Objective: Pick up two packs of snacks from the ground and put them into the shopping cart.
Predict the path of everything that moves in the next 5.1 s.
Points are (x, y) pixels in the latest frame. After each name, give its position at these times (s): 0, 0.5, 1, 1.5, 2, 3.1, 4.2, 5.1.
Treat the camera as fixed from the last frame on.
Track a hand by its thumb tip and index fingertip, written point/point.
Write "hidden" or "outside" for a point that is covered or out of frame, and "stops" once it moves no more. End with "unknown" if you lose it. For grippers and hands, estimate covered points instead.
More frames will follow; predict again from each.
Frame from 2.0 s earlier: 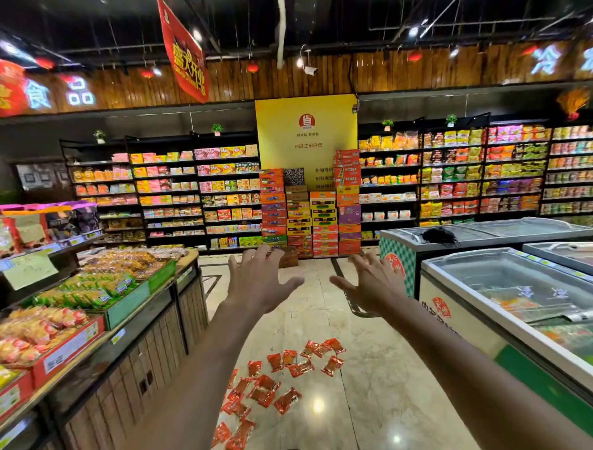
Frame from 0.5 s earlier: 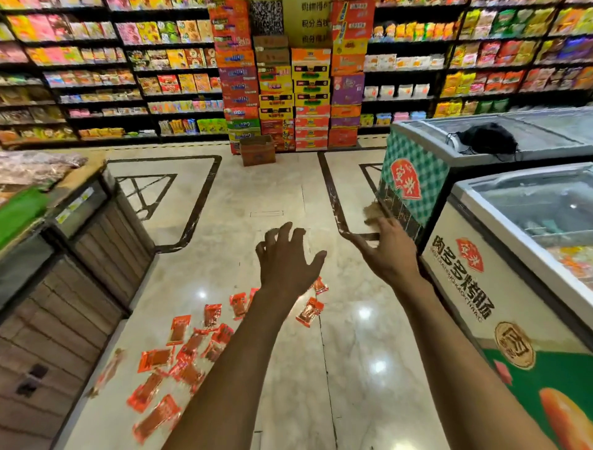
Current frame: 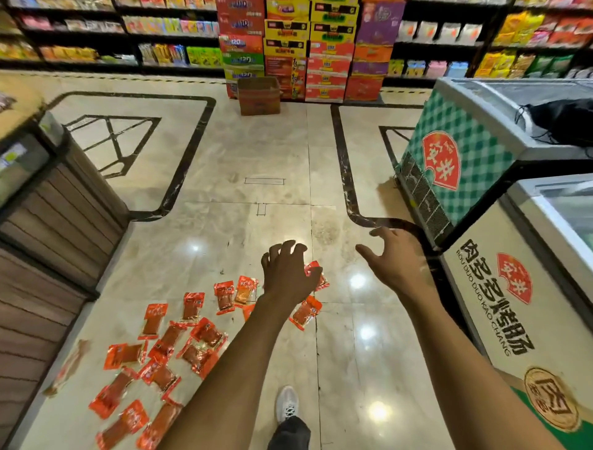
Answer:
orange-red snack pack: (306, 312) (306, 312) (306, 312) (308, 308) (306, 284) outside hidden outside
orange-red snack pack: (318, 276) (318, 276) (318, 276) (313, 275) (332, 269) outside hidden outside
left hand: (317, 266)/(304, 248) (324, 220)/(313, 211) (316, 284)/(308, 275) (314, 306)/(303, 293) (309, 279)/(302, 275) outside unknown
right hand: (355, 244)/(369, 235) (349, 204)/(355, 199) (323, 262)/(326, 257) (310, 276)/(319, 271) (330, 269)/(333, 264) outside unknown

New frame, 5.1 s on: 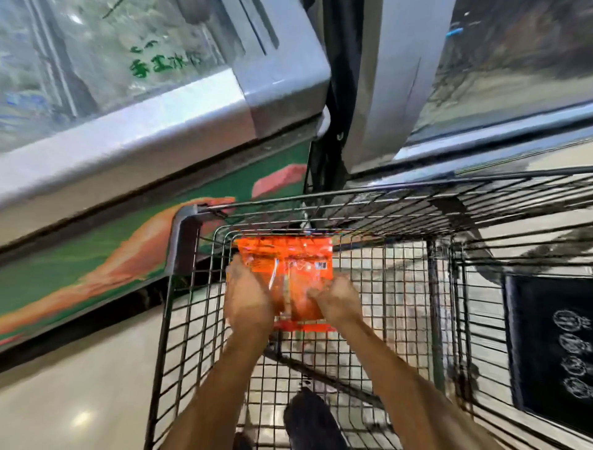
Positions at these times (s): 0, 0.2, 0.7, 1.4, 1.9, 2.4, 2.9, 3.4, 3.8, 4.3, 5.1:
right hand: (311, 287)/(326, 281) (322, 280)/(344, 269) unknown

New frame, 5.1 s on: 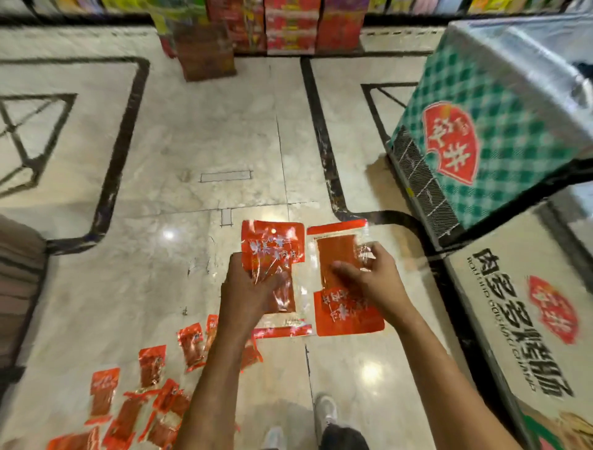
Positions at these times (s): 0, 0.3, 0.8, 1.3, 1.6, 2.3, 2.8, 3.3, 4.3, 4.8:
orange-red snack pack: (275, 278) (325, 289) outside hidden hidden hidden hidden outside outside outside
orange-red snack pack: (344, 277) (452, 322) hidden hidden hidden hidden hidden outside hidden hidden
left hand: (290, 271)/(259, 251) (354, 286)/(303, 228) unknown
right hand: (332, 260)/(349, 247) (449, 303)/(481, 277) unknown

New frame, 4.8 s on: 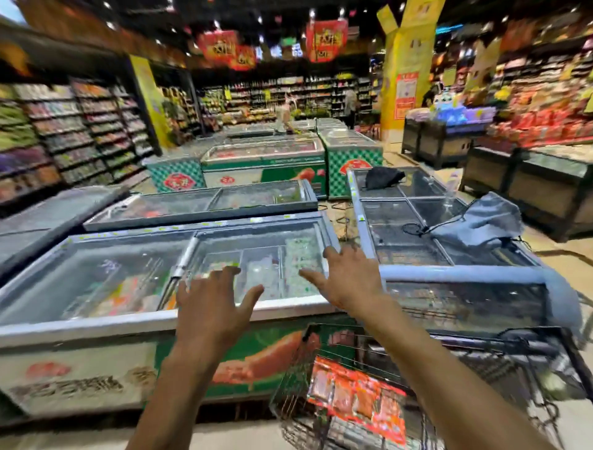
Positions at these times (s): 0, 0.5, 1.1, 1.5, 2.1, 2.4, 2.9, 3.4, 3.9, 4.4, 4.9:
left hand: (262, 284)/(241, 271) outside unknown
right hand: (302, 269)/(327, 252) outside unknown

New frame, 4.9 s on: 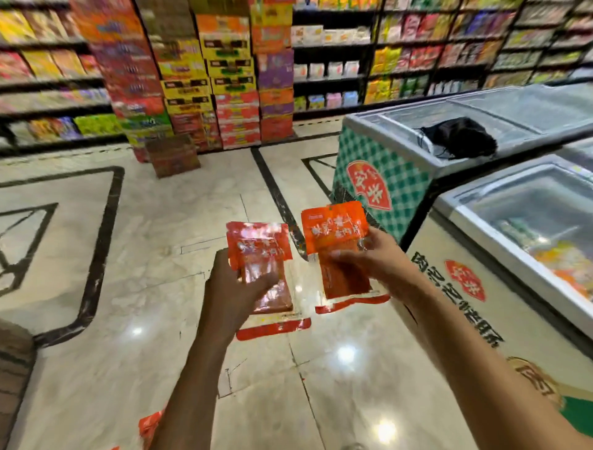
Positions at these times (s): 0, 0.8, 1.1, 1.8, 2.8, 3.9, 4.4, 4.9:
orange-red pack of yellowish snack: (265, 279) outside hidden hidden outside hidden hidden hidden
orange-red snack pack: (342, 257) outside hidden hidden hidden hidden hidden hidden
left hand: (285, 270)/(247, 245) outside unknown
right hand: (337, 260)/(344, 239) outside unknown

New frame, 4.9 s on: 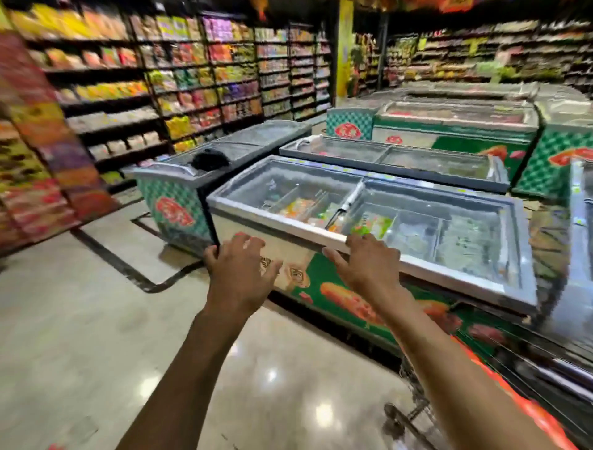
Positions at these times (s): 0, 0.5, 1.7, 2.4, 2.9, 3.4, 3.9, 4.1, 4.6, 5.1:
orange-red snack pack: hidden hidden outside outside outside outside outside outside (27, 276) (244, 283)
orange-red snack pack: hidden outside outside outside outside outside outside outside (101, 267) (302, 304)
left hand: (281, 259)/(265, 248) outside outside outside outside outside outside outside (41, 273)/(39, 256) (256, 284)/(256, 261)
right hand: (326, 248)/(348, 246) (94, 308)/(127, 289) outside outside outside outside outside outside (94, 260)/(111, 251) (298, 295)/(312, 290)

